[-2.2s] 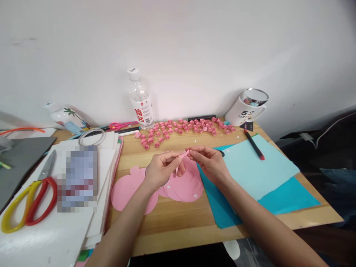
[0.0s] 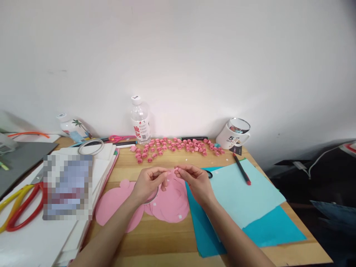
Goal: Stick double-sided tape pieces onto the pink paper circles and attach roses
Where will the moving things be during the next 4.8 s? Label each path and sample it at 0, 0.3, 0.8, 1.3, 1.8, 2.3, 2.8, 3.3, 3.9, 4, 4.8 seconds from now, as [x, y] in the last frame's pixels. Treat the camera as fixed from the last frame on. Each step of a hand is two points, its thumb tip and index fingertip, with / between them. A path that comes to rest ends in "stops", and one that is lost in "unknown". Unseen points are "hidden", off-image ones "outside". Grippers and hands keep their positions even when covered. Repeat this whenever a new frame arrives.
pink paper spiral rose: [172, 174] [172, 175] [172, 176] [171, 176] [172, 176] [172, 177] [169, 179] [171, 182] [170, 182] [171, 181] [172, 182]
left hand: [171, 174]/[172, 174] [170, 174]/[172, 174] [170, 176]/[173, 176] [170, 175]/[169, 181] [173, 177]/[172, 184] [172, 177]/[173, 181] [169, 175]/[172, 178] [171, 177]/[172, 180] [171, 176]/[171, 177] [172, 176]/[171, 179] [173, 179]/[171, 186]
right hand: [180, 171]/[179, 169] [180, 171]/[178, 169] [177, 175]/[179, 174] [177, 175]/[178, 172] [176, 176]/[178, 175] [176, 176]/[177, 174] [175, 175]/[175, 173] [177, 175]/[179, 175] [176, 175]/[177, 173] [176, 175]/[178, 174] [174, 181]/[179, 178]

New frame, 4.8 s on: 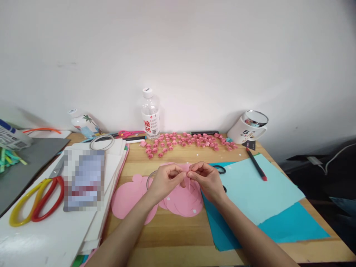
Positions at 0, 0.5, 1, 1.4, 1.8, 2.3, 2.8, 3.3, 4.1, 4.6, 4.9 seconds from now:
left hand: [188, 174]/[186, 180] [187, 170]/[185, 175] [187, 174]/[185, 178] [187, 172]/[186, 174] [187, 172]/[185, 178] [188, 174]/[185, 181] [189, 174]/[187, 180] [185, 171]/[185, 172] [190, 173]/[189, 169] stops
right hand: [188, 175]/[193, 173] [190, 171]/[190, 168] [189, 172]/[192, 170] [191, 170]/[189, 167] [190, 171]/[190, 167] [189, 171]/[190, 169] [189, 172]/[192, 170] [190, 169]/[189, 167] [191, 169]/[195, 168] [191, 168]/[191, 166] [191, 170]/[191, 167]

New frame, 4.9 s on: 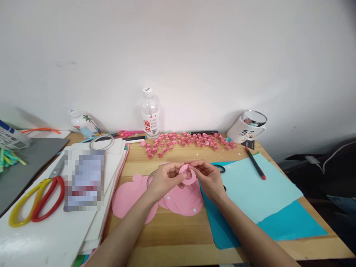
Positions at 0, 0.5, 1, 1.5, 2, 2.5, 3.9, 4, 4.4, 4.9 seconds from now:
pink paper spiral rose: [187, 174] [190, 176] [186, 172] [188, 176] [183, 178] [175, 169] [174, 177] [175, 176] [179, 179] [181, 173]
left hand: [190, 175]/[190, 170] [190, 176]/[189, 174] [188, 172]/[188, 170] [189, 174]/[188, 174] [186, 169]/[185, 176] [178, 162]/[175, 170] [178, 161]/[175, 172] [177, 160]/[177, 170] [183, 166]/[179, 174] [185, 169]/[182, 168]
right hand: [191, 169]/[191, 167] [188, 174]/[193, 170] [190, 167]/[189, 165] [188, 172]/[192, 171] [183, 175]/[188, 174] [175, 171]/[179, 172] [174, 175]/[179, 176] [174, 174]/[179, 174] [179, 176]/[183, 176] [184, 169]/[184, 167]

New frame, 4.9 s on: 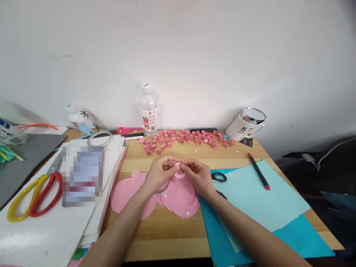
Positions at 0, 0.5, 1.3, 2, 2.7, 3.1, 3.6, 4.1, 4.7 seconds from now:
right hand: [182, 166]/[182, 164] [182, 167]/[185, 166] [181, 169]/[184, 165] [178, 173]/[182, 169] [183, 165]/[184, 163] [183, 166]/[184, 165] [182, 169]/[182, 167] [183, 169]/[181, 168] [186, 169]/[181, 171]

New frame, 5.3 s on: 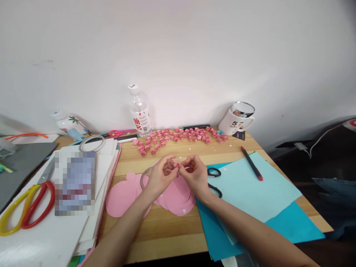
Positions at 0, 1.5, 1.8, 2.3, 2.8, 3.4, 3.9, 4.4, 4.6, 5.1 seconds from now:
pink paper spiral rose: [177, 165] [177, 165] [177, 164] [160, 154] [163, 154] [153, 151] [154, 151] [151, 150] stops
double-sided tape roll: [149, 179] [149, 179] [149, 179] [155, 187] [161, 170] [153, 171] [153, 173] [151, 171] [152, 172] [149, 172]
black-handled scissors: [210, 179] [210, 179] [210, 179] [210, 179] [210, 179] [210, 179] [205, 181] [213, 187] [204, 184] [175, 180]
left hand: [179, 168]/[177, 158] [177, 166]/[179, 161] [175, 165]/[177, 159] [158, 159]/[163, 153] [162, 158]/[166, 151] [152, 155]/[154, 148] [154, 155]/[155, 148] [151, 154]/[151, 146] stops
right hand: [179, 165]/[186, 165] [179, 167]/[189, 176] [178, 166]/[184, 172] [163, 192]/[162, 191] [173, 169]/[172, 162] [186, 168]/[179, 152] [214, 184]/[205, 172] [214, 188]/[203, 173] [199, 197]/[191, 175] [172, 190]/[173, 170]

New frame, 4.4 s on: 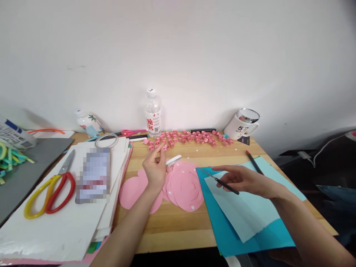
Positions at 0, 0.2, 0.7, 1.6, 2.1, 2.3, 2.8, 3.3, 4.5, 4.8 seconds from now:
pink paper spiral rose: [164, 147] [165, 147] [164, 148] [164, 148] [164, 148] [165, 148] [183, 159] [180, 155] [183, 157] [182, 158]
double-sided tape roll: [173, 160] [174, 161] [173, 160] [173, 160] [173, 162] [173, 162] [175, 177] stops
black-handled scissors: [222, 183] [214, 179] [187, 175] [185, 172] [190, 172] [206, 159] [214, 178] stops
left hand: [164, 150]/[164, 143] [165, 150]/[165, 144] [163, 150]/[164, 143] [163, 151]/[163, 143] [164, 152]/[165, 145] [165, 153]/[168, 146] [181, 162]/[187, 158] [181, 155]/[182, 152] [184, 159]/[184, 155] [183, 159]/[183, 155]
right hand: [223, 185]/[211, 172] [209, 192]/[200, 172] [182, 186]/[183, 167] [181, 179]/[183, 167] [188, 175]/[190, 171] [203, 166]/[205, 162] [219, 176]/[212, 171] [202, 168]/[204, 171] [200, 160]/[204, 165] [185, 160]/[188, 164]

